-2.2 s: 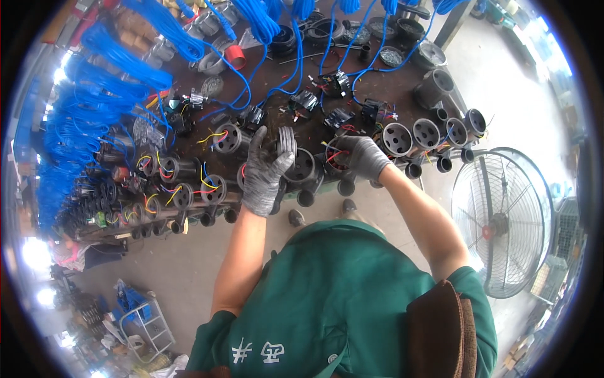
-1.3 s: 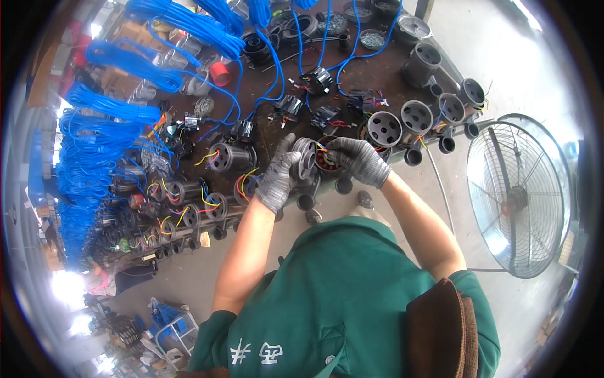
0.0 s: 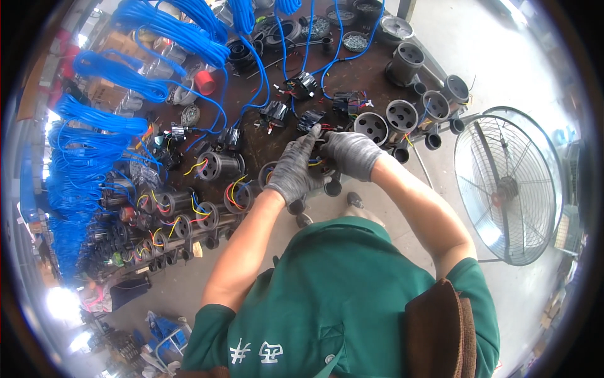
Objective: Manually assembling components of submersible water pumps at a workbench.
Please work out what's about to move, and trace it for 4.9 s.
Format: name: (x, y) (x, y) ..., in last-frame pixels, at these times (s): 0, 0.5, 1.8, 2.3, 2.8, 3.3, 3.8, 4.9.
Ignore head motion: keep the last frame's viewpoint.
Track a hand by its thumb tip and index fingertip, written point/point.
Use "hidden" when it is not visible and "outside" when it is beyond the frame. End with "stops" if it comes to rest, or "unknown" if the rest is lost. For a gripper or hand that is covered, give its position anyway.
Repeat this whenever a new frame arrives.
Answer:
round dark end cap with holes: (370, 128) (370, 128) (370, 128) (370, 128) (370, 128) (372, 130) (327, 112) (337, 131)
left hand: (327, 178)/(317, 125) (320, 178)/(319, 126) (316, 175)/(320, 142) (305, 183)/(304, 172) (319, 184)/(312, 171) (375, 154)/(363, 118) (334, 120)/(310, 110) (321, 127)/(318, 115)
right hand: (334, 160)/(321, 152) (326, 137)/(328, 136) (363, 166)/(358, 162) (339, 174)/(325, 145) (330, 171)/(312, 138) (390, 181)/(389, 172) (370, 162)/(366, 149) (351, 136)/(349, 132)

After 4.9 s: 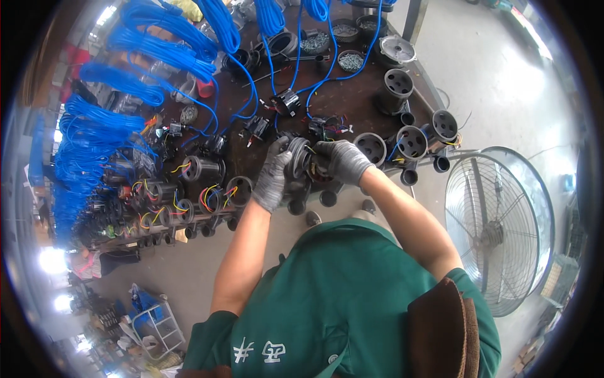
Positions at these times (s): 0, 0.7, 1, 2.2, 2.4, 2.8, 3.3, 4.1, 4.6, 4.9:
round dark end cap with holes: (298, 158) (320, 163) (322, 160) (330, 162) stops
round dark end cap with holes: (370, 148) (370, 148) (370, 148) (370, 148) (370, 152) (351, 131) (324, 144) (336, 134) (340, 138) (343, 140)
left hand: (285, 150)/(289, 137) (329, 183)/(312, 133) (337, 180)/(318, 132) (335, 160)/(317, 119) (351, 171)/(377, 134) (348, 156)/(352, 106) (308, 139)/(316, 123) (329, 121)/(337, 118) (323, 134)/(332, 117) (332, 140)/(333, 115)
right hand: (319, 161)/(319, 156) (331, 156)/(324, 146) (331, 148)/(330, 140) (405, 174)/(402, 170) (400, 189)/(397, 180) (380, 178)/(379, 151) (374, 164)/(370, 157) (369, 148)/(369, 137) (365, 149)/(361, 142) (364, 149)/(362, 144)

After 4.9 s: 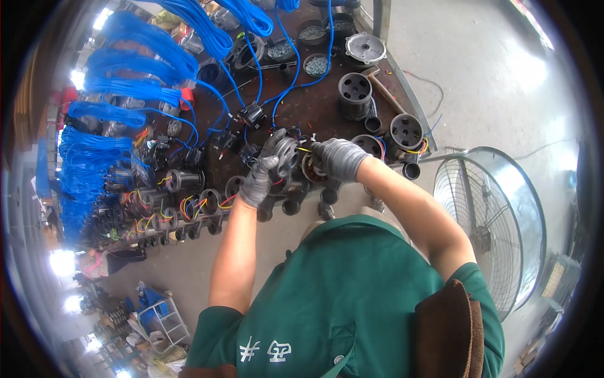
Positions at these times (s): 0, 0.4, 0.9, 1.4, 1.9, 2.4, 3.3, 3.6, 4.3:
round dark end cap with holes: (285, 158) (295, 156) (299, 157) (310, 164) (317, 168) (314, 167) (321, 165) (323, 164) (335, 165)
left hand: (274, 159)/(284, 130) (292, 160)/(296, 130) (294, 163)/(297, 129) (325, 189)/(300, 125) (337, 186)/(310, 123) (324, 187)/(319, 131) (325, 186)/(325, 145) (323, 189)/(326, 142) (364, 175)/(375, 133)
right hand: (318, 161)/(318, 155) (319, 157)/(318, 148) (321, 157)/(321, 146) (335, 162)/(322, 144) (333, 154)/(328, 143) (324, 153)/(325, 145) (332, 141)/(335, 132) (377, 142)/(376, 129) (396, 166)/(386, 148)

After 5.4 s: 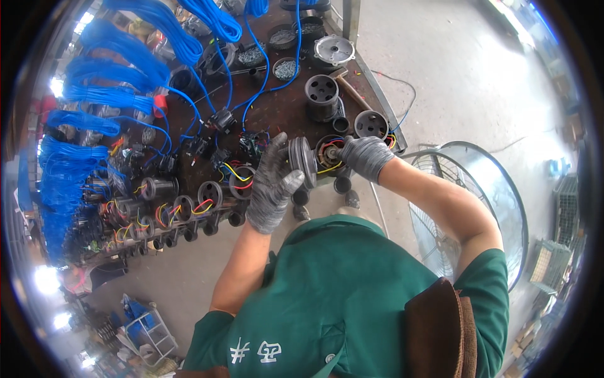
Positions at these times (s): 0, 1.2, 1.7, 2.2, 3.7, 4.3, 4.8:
round dark end cap with holes: (302, 162) (292, 143) (300, 144) (321, 144) (327, 148) (322, 153) (324, 153)
left hand: (302, 175)/(285, 134) (280, 146)/(274, 123) (295, 146)/(285, 119) (328, 162)/(307, 118) (328, 146)/(325, 138) (314, 150)/(313, 142) (318, 156)/(316, 149)
right hand: (353, 159)/(342, 153) (323, 135)/(320, 133) (319, 138)/(318, 134) (327, 137)/(322, 129) (342, 148)/(339, 140) (334, 155)/(330, 132) (335, 155)/(326, 135)

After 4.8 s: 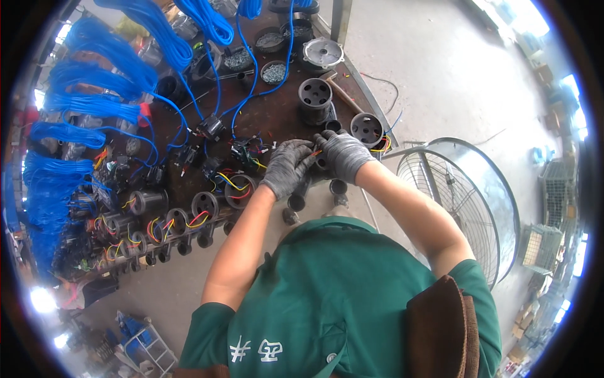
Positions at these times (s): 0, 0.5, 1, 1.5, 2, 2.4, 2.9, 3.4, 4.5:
round dark end cap with holes: (366, 129) (366, 129) (362, 128) (335, 116) (339, 118) (347, 122) (350, 121) (366, 125) (375, 131)
left hand: (313, 160)/(310, 153) (336, 145)/(333, 114) (356, 150)/(367, 107) (341, 135)/(321, 97) (333, 113)/(336, 103) (339, 112)/(342, 103) (346, 116)/(343, 97) (366, 146)/(361, 93) (379, 149)/(365, 97)
right hand: (330, 157)/(320, 138) (387, 155)/(384, 143) (370, 151)/(367, 133) (374, 134)/(369, 125) (368, 117)/(365, 110) (363, 121)/(360, 111) (362, 123)/(356, 119) (366, 130)/(358, 116) (375, 121)/(375, 120)

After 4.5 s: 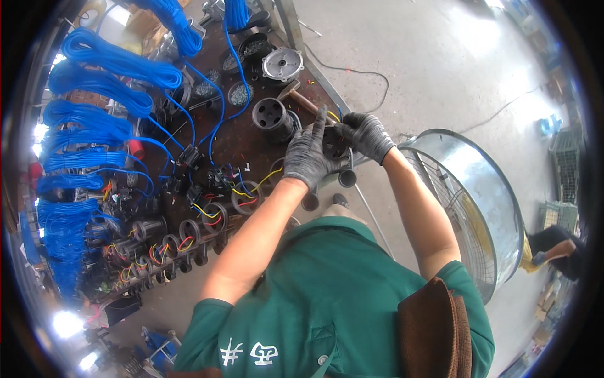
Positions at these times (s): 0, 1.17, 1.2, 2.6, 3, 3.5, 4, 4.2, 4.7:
round dark end cap with holes: (268, 113) (268, 113) (268, 113) (232, 106) (186, 163) (196, 173) (197, 174) (203, 166) (237, 109)
left hand: (345, 160)/(321, 107) (349, 160)/(331, 131) (348, 160)/(330, 131) (247, 116)/(219, 90) (170, 167)/(180, 154) (210, 183)/(182, 160) (211, 182)/(184, 162) (217, 173)/(190, 155) (215, 108)/(244, 98)
right hand: (338, 130)/(340, 128) (332, 131)/(330, 126) (333, 131)/(331, 125) (323, 122)/(326, 105) (296, 126)/(280, 119) (299, 118)/(284, 118) (294, 107)/(290, 102) (285, 102)/(277, 102) (263, 104)/(258, 101)

